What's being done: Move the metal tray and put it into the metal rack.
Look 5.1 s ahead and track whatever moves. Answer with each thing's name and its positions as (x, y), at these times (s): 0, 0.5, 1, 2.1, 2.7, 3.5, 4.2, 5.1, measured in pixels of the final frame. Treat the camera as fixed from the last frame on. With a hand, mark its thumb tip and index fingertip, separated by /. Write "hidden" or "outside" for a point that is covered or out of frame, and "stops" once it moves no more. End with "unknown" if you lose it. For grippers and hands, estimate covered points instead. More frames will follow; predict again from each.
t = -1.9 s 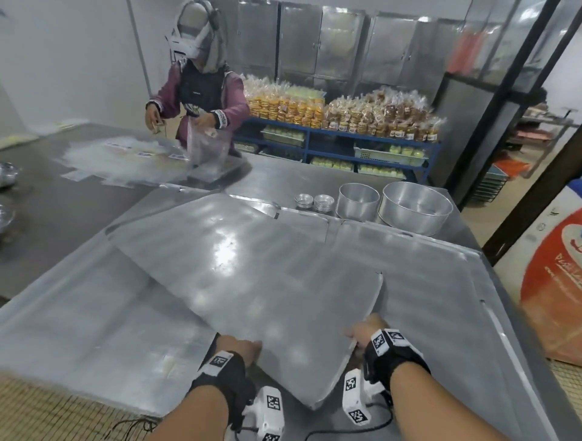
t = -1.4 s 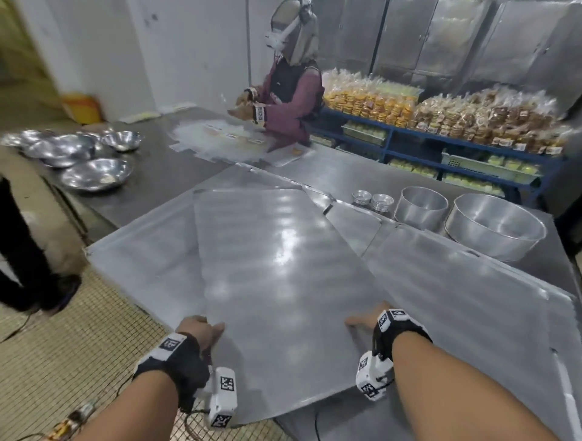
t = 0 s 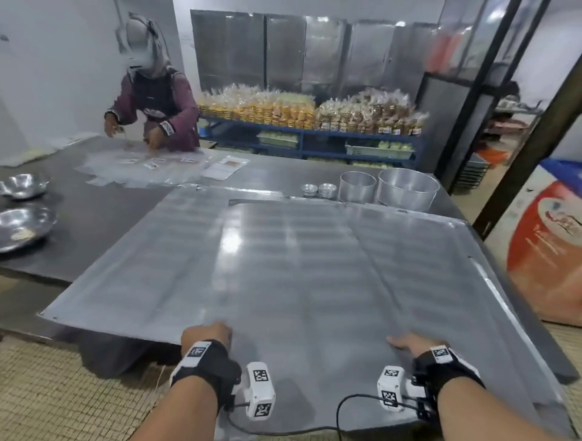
flat metal baking tray: (300, 296) (375, 312) (410, 296) (411, 296) (401, 314) (394, 315) (372, 306) (328, 355)
left hand: (229, 326)/(218, 332) (311, 317)/(295, 314) (326, 312)/(317, 309) (332, 320)/(324, 323) (317, 303)/(301, 309) (327, 307)/(305, 307) (315, 282)/(304, 276) (272, 296)/(263, 287)
right hand: (382, 346)/(405, 359) (466, 393)/(500, 428) (510, 380)/(557, 402) (492, 364)/(530, 382) (497, 391)/(517, 411) (471, 369)/(503, 394) (471, 352)/(481, 377) outside

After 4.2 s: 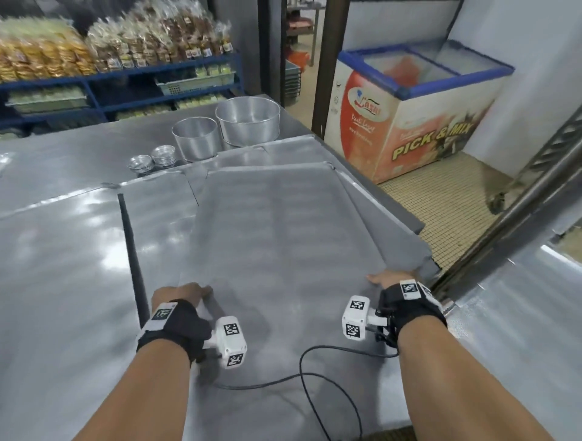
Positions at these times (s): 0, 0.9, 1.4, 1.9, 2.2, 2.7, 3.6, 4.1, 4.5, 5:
flat metal baking tray: (280, 273) (270, 371) outside outside outside outside outside outside outside outside
left hand: (209, 285)/(192, 284) (164, 350)/(144, 341) outside/(159, 416) outside outside (396, 391)/(381, 385) (477, 332)/(453, 322) (493, 305)/(449, 290) (501, 305)/(470, 290) (522, 424)/(482, 370)
right hand: (373, 264)/(384, 276) outside outside outside outside outside outside outside outside outside

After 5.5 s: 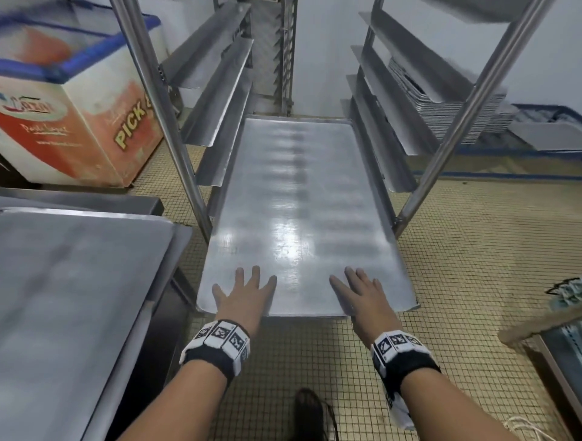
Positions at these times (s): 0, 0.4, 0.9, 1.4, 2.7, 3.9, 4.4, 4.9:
flat metal baking tray: (302, 200) (311, 157) (320, 123) (313, 121) hidden hidden hidden hidden
left hand: (242, 318)/(273, 274) (244, 270)/(275, 235) (251, 223)/(276, 196) (261, 211)/(272, 192) outside unknown
right hand: (365, 313)/(333, 272) (347, 276)/(331, 239) (337, 232)/(326, 199) (344, 220)/(326, 193) outside/(46, 440) outside outside outside

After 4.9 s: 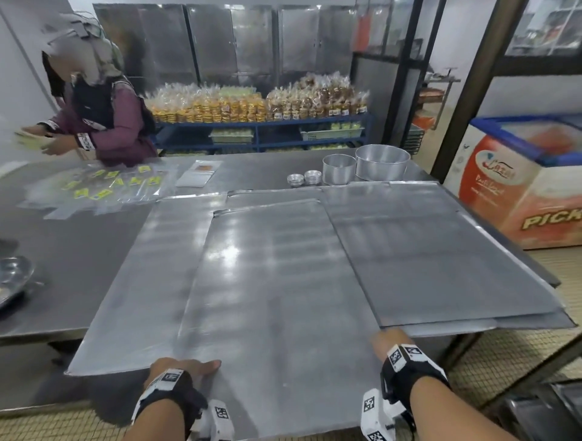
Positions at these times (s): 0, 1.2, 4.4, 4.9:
flat metal baking tray: (277, 305) (344, 300) (349, 249) (343, 277)
left hand: (226, 359)/(188, 380) (284, 314)/(265, 301) (289, 241)/(282, 250) (274, 274)/(269, 266)
right hand: (385, 337)/(381, 337) (432, 415)/(439, 425) (355, 308)/(355, 318) (354, 354)/(361, 348)

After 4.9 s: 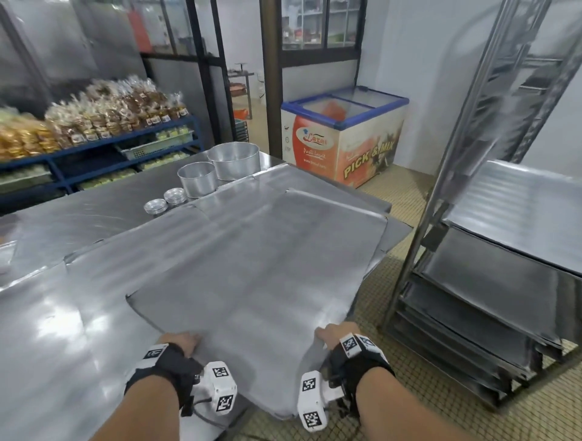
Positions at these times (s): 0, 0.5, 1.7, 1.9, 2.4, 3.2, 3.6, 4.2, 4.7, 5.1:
flat metal baking tray: (277, 282) (303, 296) (309, 300) (308, 304) (358, 334) (508, 384) (520, 356) (506, 280) (520, 249) (527, 227)
left hand: (202, 323)/(188, 318) (223, 376)/(211, 390) (230, 313)/(217, 323) (233, 304)/(220, 324) (264, 335)/(240, 342) (378, 365)/(351, 363) (405, 336)/(375, 334) (413, 271)/(402, 270) (433, 239)/(416, 240) (451, 216)/(430, 217)
right hand: (326, 341)/(324, 333) (368, 378)/(368, 363) (392, 347)/(392, 354) (390, 353)/(400, 361) (493, 433)/outside outside outside outside outside outside

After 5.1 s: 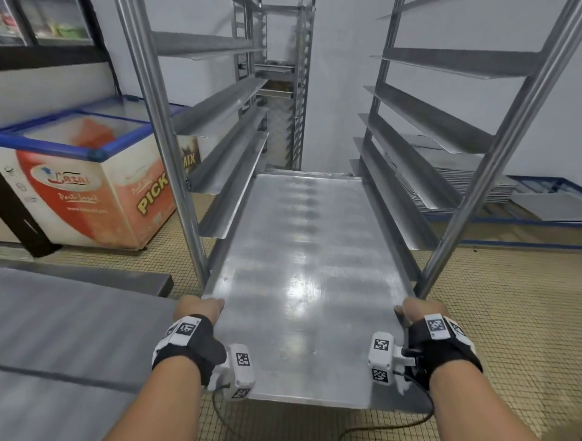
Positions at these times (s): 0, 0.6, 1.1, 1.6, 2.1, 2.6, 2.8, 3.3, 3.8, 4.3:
flat metal baking tray: (309, 264) (310, 243) (311, 243) (310, 231) (311, 213) (313, 207) (313, 206) (304, 205) (304, 205) hidden
left hand: (222, 303)/(200, 308) (227, 271)/(214, 275) (295, 362)/(264, 298) (238, 320)/(268, 273) (252, 284)/(275, 244) (257, 278)/(277, 236) (257, 275)/(277, 236) (244, 304)/(251, 263) outside unknown
right hand: (405, 312)/(405, 313) (395, 274)/(401, 275) (335, 356)/(357, 312) (360, 325)/(352, 286) (351, 291)/(349, 253) (349, 282)/(348, 245) (355, 283)/(349, 251) (337, 295)/(346, 258) outside/(127, 436) outside

